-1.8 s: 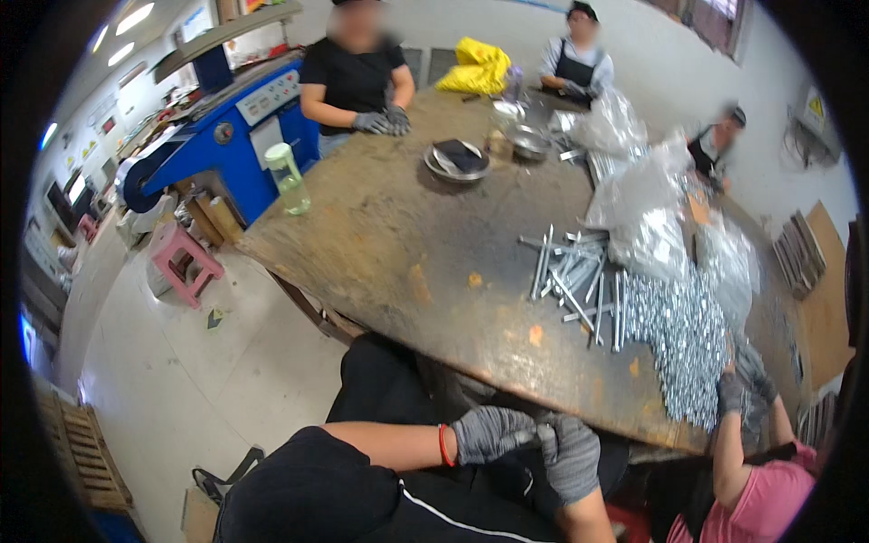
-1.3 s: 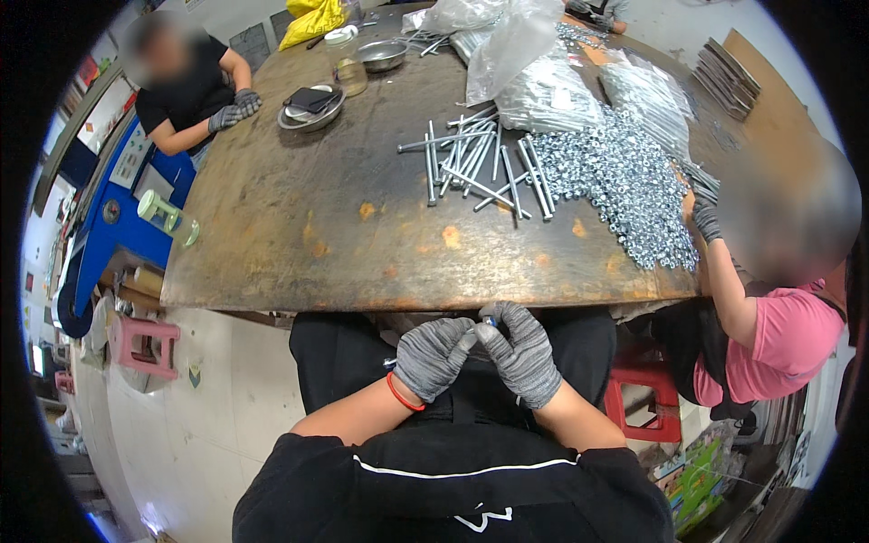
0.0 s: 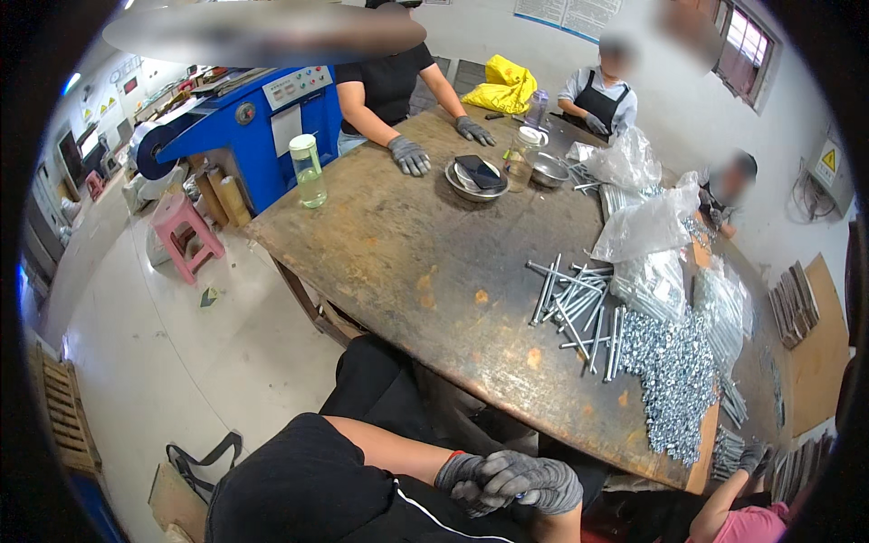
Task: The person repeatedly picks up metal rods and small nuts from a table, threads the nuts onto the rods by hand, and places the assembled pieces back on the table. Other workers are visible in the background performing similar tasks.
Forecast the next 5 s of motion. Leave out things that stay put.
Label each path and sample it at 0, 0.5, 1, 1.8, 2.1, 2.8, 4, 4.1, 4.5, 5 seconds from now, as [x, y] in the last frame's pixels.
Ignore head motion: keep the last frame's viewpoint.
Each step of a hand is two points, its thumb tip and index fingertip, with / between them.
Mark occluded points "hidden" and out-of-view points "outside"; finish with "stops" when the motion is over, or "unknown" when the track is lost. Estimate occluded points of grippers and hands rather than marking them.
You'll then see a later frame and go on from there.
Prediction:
long silver bolt: hidden [493, 470] [492, 443] [491, 446] [491, 447] [473, 419] [497, 451] [494, 461] [506, 435] [514, 423]
small silver nut: hidden [525, 468] [532, 439] [532, 443] [533, 444] [511, 409] [528, 450] [529, 454] [622, 388] hidden
left hand: [515, 479]/[511, 492] [503, 474]/[503, 483] [516, 452]/[526, 445] [498, 476]/[493, 494] [514, 453]/[510, 463] [497, 437]/[504, 429] [525, 450]/[519, 464] [522, 448]/[505, 467] [531, 422]/[526, 430] [542, 425]/[542, 432]
right hand: [529, 497]/[505, 494] [527, 477]/[510, 469] [526, 445]/[531, 433] [529, 493]/[507, 481] [520, 456]/[525, 443] [526, 447]/[556, 411] [527, 453]/[533, 454] [534, 454]/[536, 454] [634, 399]/[641, 399] [605, 407]/[606, 401]

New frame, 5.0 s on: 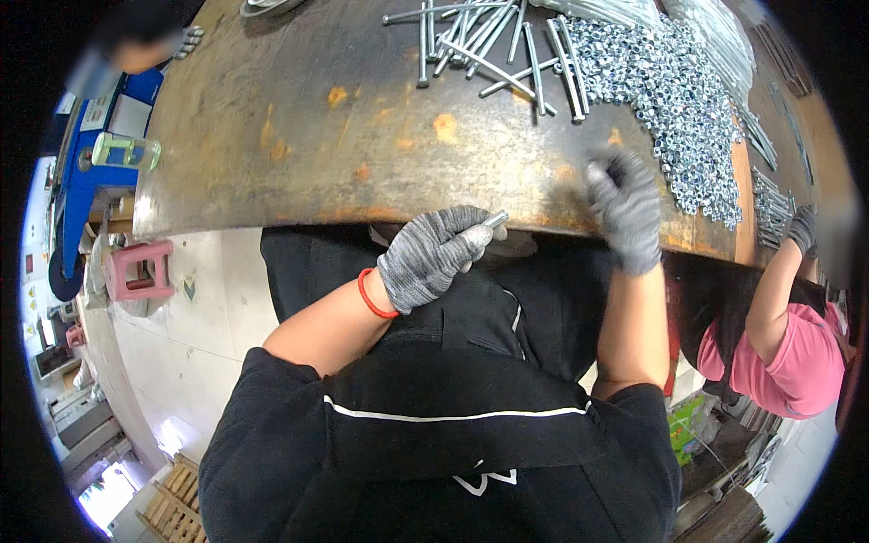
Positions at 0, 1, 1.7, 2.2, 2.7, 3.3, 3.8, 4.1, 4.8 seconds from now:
long silver bolt: [448, 244] [448, 306] [452, 287] hidden hidden hidden hidden hidden hidden
long silver bolt: [497, 72] [497, 72] [497, 72] [497, 72] [497, 79] [450, 209] [452, 281] [447, 298] [451, 291]
small silver nut: [597, 166] [489, 299] [501, 289] hidden hidden hidden hidden hidden hidden
small silver nut: hidden hidden hidden hidden hidden [536, 211] [530, 271] [527, 287] [512, 272]
left hand: [489, 233]/[501, 237] [475, 315]/[491, 297] [489, 295]/[483, 288] [481, 277]/[459, 275] [506, 92]/[507, 74] [467, 215]/[471, 197] [468, 285]/[476, 272] [476, 299]/[481, 279] [473, 287]/[481, 283]
right hand: [589, 166]/[588, 155] [480, 281]/[482, 268] [502, 299]/[510, 291] [605, 223]/[611, 213] [615, 99]/[626, 101] [534, 218]/[538, 200] [524, 286]/[522, 265] [523, 283]/[536, 281] [512, 275]/[520, 261]

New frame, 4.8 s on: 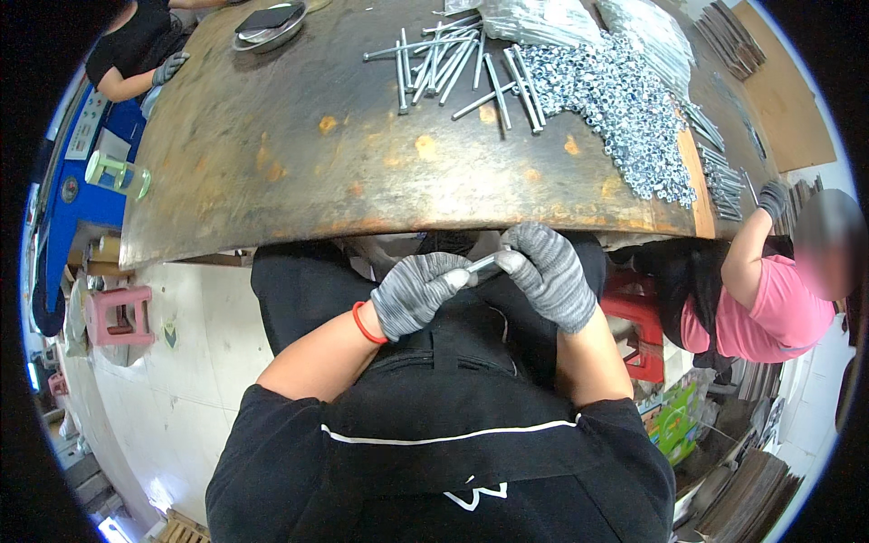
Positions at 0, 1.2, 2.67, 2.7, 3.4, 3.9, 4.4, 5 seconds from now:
long silver bolt: [448, 280] [441, 258] [436, 279] [440, 276] hidden hidden hidden hidden
long silver bolt: [497, 91] [497, 91] [497, 91] [497, 91] [497, 91] [503, 82] [436, 242] [426, 289]
small silver nut: [500, 257] [496, 239] [484, 260] [485, 259] hidden hidden hidden hidden
small silver nut: hidden hidden hidden hidden hidden hidden [501, 222] [482, 273]
left hand: [467, 277]/[471, 276] [462, 261]/[461, 247] [463, 270]/[469, 265] [466, 272]/[472, 265] [464, 287]/[459, 286] [495, 87]/[498, 82] [460, 241]/[473, 223] [451, 295]/[464, 290]
right hand: [501, 258]/[505, 247] [499, 248]/[496, 233] [486, 256]/[487, 242] [487, 254]/[487, 246] [550, 136]/[564, 127] [540, 141]/[552, 138] [502, 231]/[502, 218] [480, 281]/[473, 262]

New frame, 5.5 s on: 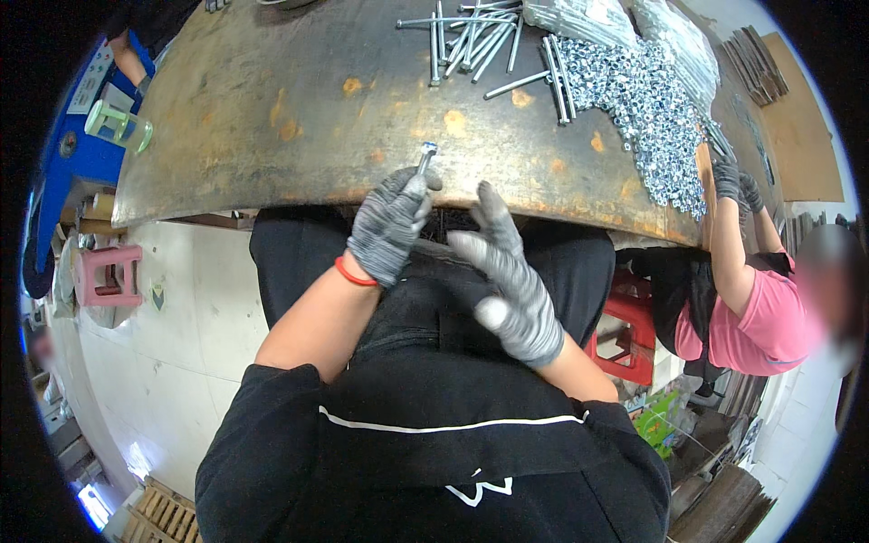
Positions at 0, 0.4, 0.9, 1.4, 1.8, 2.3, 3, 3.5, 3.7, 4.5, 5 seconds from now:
long silver bolt: [407, 197] [438, 232] hidden hidden hidden hidden hidden hidden hidden hidden hidden
long silver bolt: [517, 84] [517, 84] [517, 84] [458, 53] [423, 158] [444, 265] [446, 260] hidden hidden hidden hidden
long silver bolt: [555, 80] [555, 80] [555, 80] [555, 80] [555, 80] [555, 80] [555, 80] [555, 80] [555, 80] [490, 161] [456, 255]
small silver nut: [429, 148] [495, 229] hidden hidden hidden hidden hidden hidden hidden hidden hidden
small silver nut: hidden hidden hidden hidden [556, 173] [500, 258] [497, 254] hidden hidden hidden hidden
small silver nut: hidden hidden hidden hidden hidden hidden hidden hidden hidden [572, 173] [523, 244]
left hand: [438, 216]/[456, 204] [477, 238]/[472, 222] [525, 123]/[512, 99] [467, 60]/[456, 51] [451, 150]/[458, 133] [477, 266]/[481, 263] [480, 267]/[485, 253] [477, 254]/[477, 237] [516, 280]/[526, 264] [492, 181]/[492, 145] [476, 261]/[484, 248]
right hand: [476, 292]/[467, 224] [526, 220]/[532, 210] [613, 146]/[619, 149] [631, 151]/[631, 150] [549, 177]/[552, 164] [495, 268]/[496, 254] [498, 245]/[508, 214] [601, 181]/[616, 171] [611, 144]/[627, 143] [568, 177]/[572, 167] [521, 254]/[520, 234]

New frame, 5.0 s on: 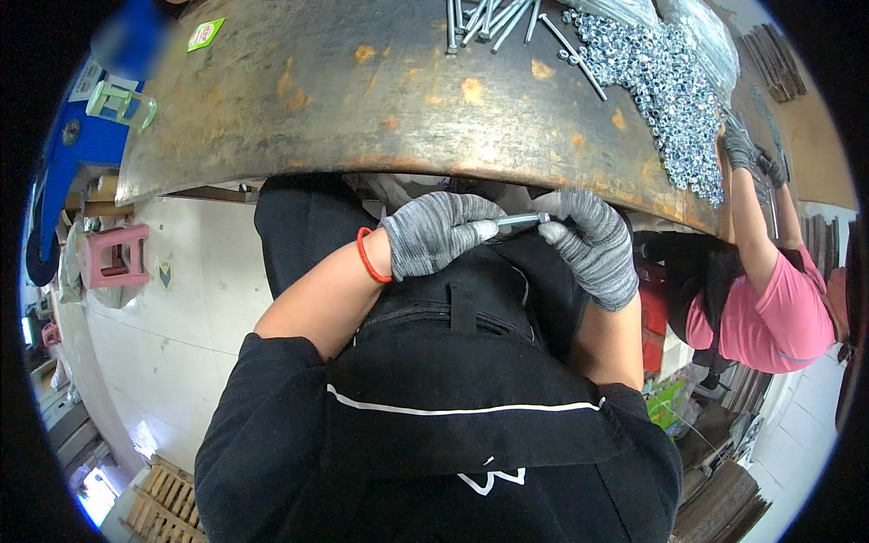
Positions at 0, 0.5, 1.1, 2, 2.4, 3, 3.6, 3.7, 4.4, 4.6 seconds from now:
long silver bolt: [475, 225] [436, 173] hidden hidden hidden hidden hidden hidden hidden hidden
long silver bolt: [573, 56] [573, 56] [573, 56] [569, 58] [539, 105] [455, 240] [472, 252] [476, 258] [468, 242] [477, 251]
small silver nut: [545, 219] [472, 127] hidden hidden hidden hidden hidden hidden hidden hidden
small silver nut: hidden hidden hidden hidden hidden [519, 226] [530, 238] [532, 248] hidden hidden
left hand: [495, 234]/[503, 221] [453, 175]/[467, 175] [475, 202]/[475, 178] [589, 85]/[591, 82] [619, 24]/[640, 9] [491, 229]/[495, 241] [516, 244]/[523, 254] [510, 252]/[512, 266] [502, 246]/[505, 236] [511, 248]/[520, 233]
right hand: [542, 229]/[542, 207] [510, 270]/[500, 202] [569, 191]/[582, 172] [623, 131]/[628, 126] [635, 134]/[637, 131] [516, 233]/[516, 214] [525, 241]/[535, 236] [519, 258]/[531, 243] [514, 233]/[523, 228] [520, 218]/[527, 221]

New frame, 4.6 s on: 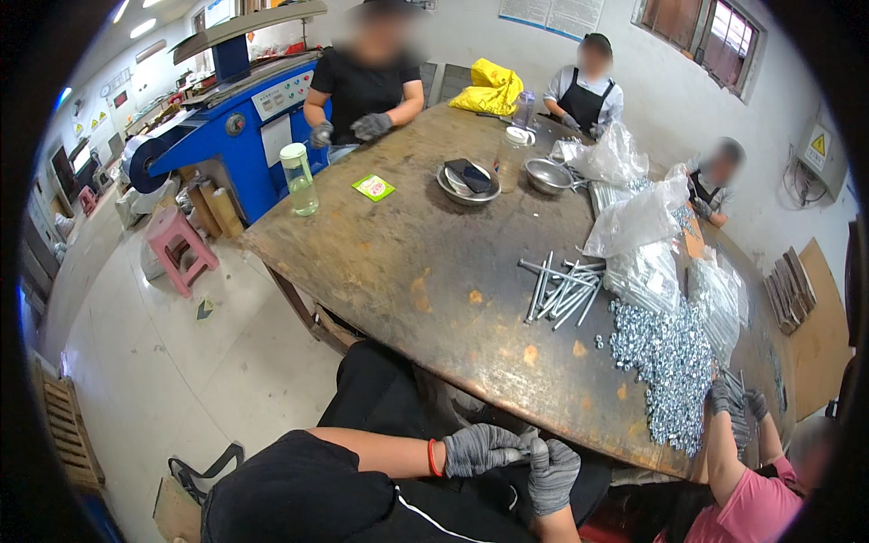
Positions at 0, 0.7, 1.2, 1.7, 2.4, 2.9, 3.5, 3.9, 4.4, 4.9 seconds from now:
long silver bolt: [536, 292] [536, 292] [536, 292] [536, 292] [540, 292] [512, 327] [497, 401] [500, 431] [496, 443] [492, 384]
small silver nut: hidden hidden hidden hidden hidden hidden [552, 414] [550, 435] [547, 454] [528, 360]
left hand: [518, 458]/[526, 452] [525, 467]/[539, 453] [522, 447]/[527, 444] [517, 414]/[519, 401] [539, 315]/[523, 294] [503, 360]/[504, 358] [504, 406]/[509, 410] [509, 440]/[512, 438] [505, 449]/[508, 450] [499, 391]/[507, 394]
right hand: [531, 441]/[534, 446] [541, 444]/[542, 421] [534, 445]/[538, 436] [554, 455]/[556, 455] [592, 352]/[601, 349] [608, 355]/[609, 351] [549, 418]/[553, 411] [545, 443]/[547, 434] [544, 453]/[549, 450] [533, 472]/[545, 428]

